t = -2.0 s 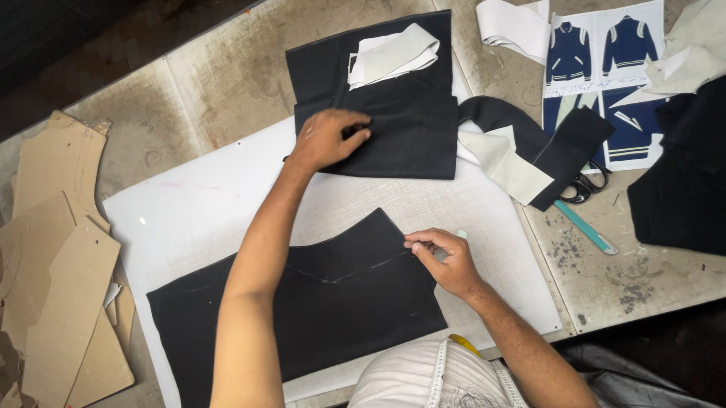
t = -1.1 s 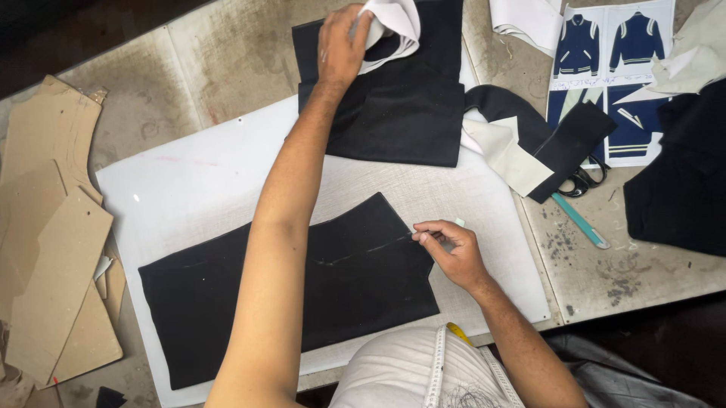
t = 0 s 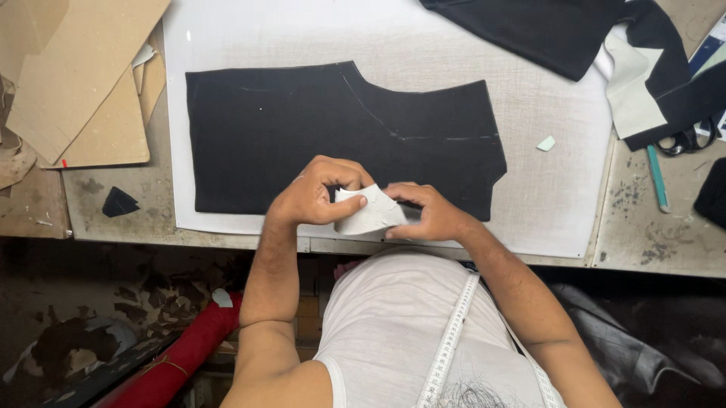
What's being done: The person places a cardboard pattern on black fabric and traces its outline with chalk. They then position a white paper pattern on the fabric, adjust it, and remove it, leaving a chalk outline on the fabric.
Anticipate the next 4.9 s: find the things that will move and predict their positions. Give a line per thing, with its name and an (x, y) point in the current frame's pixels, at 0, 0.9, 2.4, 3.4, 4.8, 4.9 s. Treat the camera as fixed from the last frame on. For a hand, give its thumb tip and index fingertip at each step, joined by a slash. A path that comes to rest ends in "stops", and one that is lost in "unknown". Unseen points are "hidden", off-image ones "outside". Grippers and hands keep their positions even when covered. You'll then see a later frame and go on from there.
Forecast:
curved cream pattern strip: (370, 212) (397, 167) (468, 175) (431, 127) (433, 130) (401, 118)
curved white pattern strip: hidden (427, 147) (408, 148) (408, 148) (408, 148) (401, 153)
left hand: (358, 199)/(342, 203) (344, 180)/(341, 174) (411, 207)/(426, 182) (389, 122)/(376, 92) (376, 114)/(369, 102) (336, 100)/(332, 92)
right hand: (387, 233)/(378, 195) (453, 197)/(454, 189) (477, 159)/(461, 150) (510, 133)/(526, 115) (489, 169)/(490, 157) (479, 173)/(481, 163)

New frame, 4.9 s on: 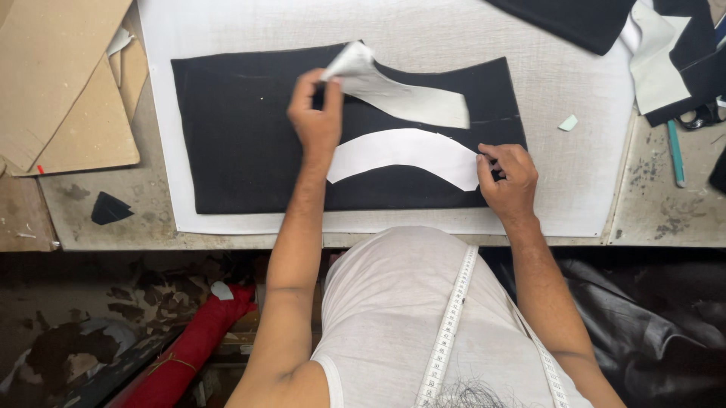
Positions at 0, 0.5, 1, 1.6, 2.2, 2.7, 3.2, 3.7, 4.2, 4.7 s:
curved cream pattern strip: (397, 99) (228, 119) (228, 119) (228, 119) (228, 119) (228, 119) (228, 119) (228, 119) (271, 95) (416, 114)
curved white pattern strip: (404, 147) (382, 149) (385, 127) (415, 105) (427, 99) (423, 96) stops
left hand: (327, 82)/(322, 73) (359, 175)/(353, 112) (361, 89)/(357, 84) (357, 64)/(335, 35) (383, 100)/(361, 65) (384, 106)/(366, 72) (367, 90)/(359, 75) (334, 82)/(313, 54) (313, 128)/(304, 121) (371, 69)/(359, 44)
right hand: (481, 157)/(483, 146) (442, 177)/(441, 171) (445, 170)/(438, 159) (492, 120)/(496, 112) (509, 119)/(518, 98) (525, 112)/(531, 99) (513, 118)/(524, 107) (515, 120)/(520, 110) (460, 146)/(472, 117) (462, 152)/(460, 142)

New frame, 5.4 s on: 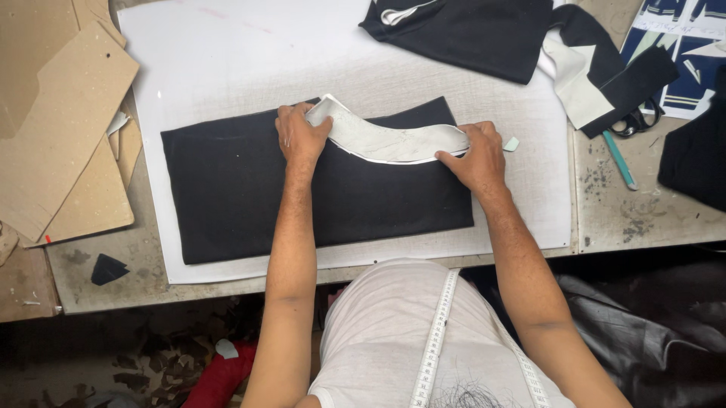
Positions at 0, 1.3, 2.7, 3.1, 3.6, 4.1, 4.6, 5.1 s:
curved cream pattern strip: (386, 143) (518, 50) (555, 70) (621, 49) (670, 91) (548, 115) (528, 120) (534, 140)
curved white pattern strip: (391, 161) (507, 32) (554, 37) (539, 106) (554, 94) (528, 69) (501, 93) (478, 82)
bunch of small black and white fabric pieces: (403, 14) outside (453, 65) (466, 124) (393, 108) stops
left hand: (329, 122)/(314, 114) (397, 5)/(368, 13) (460, 73)/(472, 29) (464, 127)/(479, 98) (532, 145)/(522, 124) (515, 87)/(533, 91) (501, 120)/(497, 108) (445, 89)/(468, 74)
right hand: (437, 156)/(458, 129) (586, 44)/(584, 25) (572, 67)/(588, 39) (644, 53)/(636, 50) outside/(692, 73) (545, 129)/(540, 102) (558, 99)/(552, 100) (550, 119)/(546, 110)

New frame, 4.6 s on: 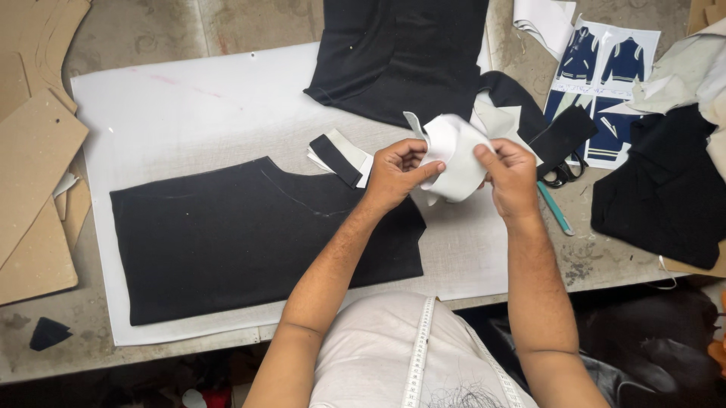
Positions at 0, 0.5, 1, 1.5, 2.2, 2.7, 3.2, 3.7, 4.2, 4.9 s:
curved cream pattern strip: (462, 161) (461, 177) (426, 183) (434, 150) (336, 172) (394, 22) (430, 43) (430, 43) hidden hidden
curved white pattern strip: (440, 138) (415, 130) (404, 161) (433, 158) (311, 153) (431, 63) hidden hidden hidden hidden
squarish black fabric piece: (400, 57) (400, 57) (400, 57) (400, 57) (425, 50) (419, 69) (422, 39) (440, 7) outside (438, 78)
bunch of small black and white fabric pieces: (339, 159) (339, 159) (339, 159) (358, 161) (302, 159) (361, 51) (395, 75) hidden hidden hidden
left hand: (438, 161)/(435, 152) (384, 136)/(406, 123) (423, 182)/(423, 170) (346, 155)/(333, 148) (308, 162)/(297, 141) (414, 81)/(425, 51) (400, 118)/(401, 89) (408, 54)/(400, 24) (407, 72)/(409, 50) (377, 235)/(384, 231)
right hand: (486, 142)/(482, 143) (470, 159)/(467, 152) (431, 187)/(434, 172) (431, 156)/(434, 151) (409, 134)/(412, 114) (411, 145)/(404, 134) (430, 108)/(421, 99) (423, 91)/(424, 60) (450, 7)/outside (492, 110)/(507, 100)

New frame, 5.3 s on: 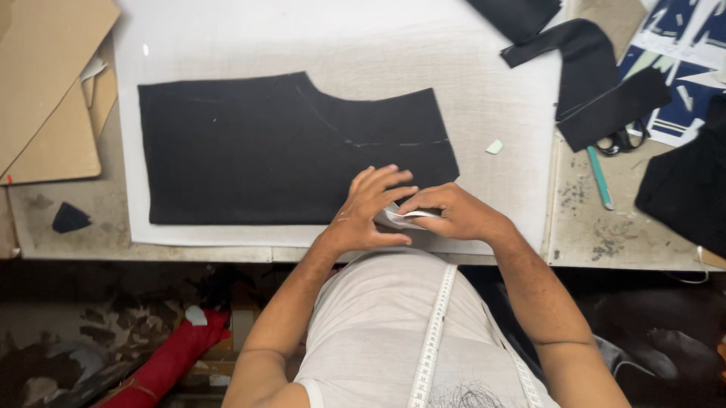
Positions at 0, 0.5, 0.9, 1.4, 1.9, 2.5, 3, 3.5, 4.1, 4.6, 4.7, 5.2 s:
wide curved cream pattern piece: (406, 216) (408, 127) (404, 127) (402, 130) (402, 134) (401, 133) (399, 133) (399, 131) stops
squarish black fabric piece: (516, 16) (516, 16) (516, 16) (516, 16) (516, 16) (516, 16) (516, 16) (516, 16) (516, 16) outside outside outside
left hand: (405, 234)/(405, 187) (353, 138)/(357, 134) (340, 125)/(346, 111) (368, 129)/(345, 96) stops
right hand: (414, 215)/(404, 204) (449, 139)/(438, 132) (456, 148)/(454, 139) (468, 112)/(478, 105) (486, 137)/(492, 126) (471, 150)/(475, 135) (471, 151)/(476, 134) (471, 150)/(477, 133) (473, 146)/(479, 130) outside outside (493, 63)/(502, 15)

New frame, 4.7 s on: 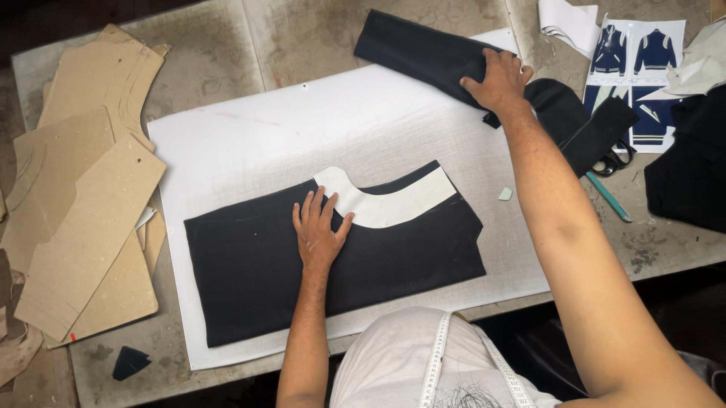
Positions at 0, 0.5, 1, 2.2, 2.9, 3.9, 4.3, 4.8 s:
curved cream pattern strip: hidden (429, 96) (429, 96) (429, 96) (429, 96) (395, 124) (359, 135) (385, 146)
curved white pattern strip: hidden hidden hidden hidden hidden (418, 100) (386, 119) (377, 134)
squarish black fabric piece: (429, 57) (429, 77) (434, 77) (429, 91) (425, 88) (413, 94) stops
bunch of small black and white fabric pieces: hidden hidden hidden (415, 122) (407, 118) (229, 160) (215, 169) (215, 169)
left hand: (352, 217)/(335, 198) (350, 218)/(332, 197) (350, 219)/(331, 197) (357, 208)/(340, 187) (422, 132)/(433, 128) (216, 146)/(182, 127) (375, 190)/(358, 154) (392, 162)/(385, 137)
right hand: (465, 84)/(486, 54) (444, 145)/(439, 111) (436, 152)/(436, 121) (432, 172)/(420, 167) (432, 183)/(430, 162) (424, 140)/(430, 129) (394, 150)/(401, 128) (397, 147)/(413, 104)

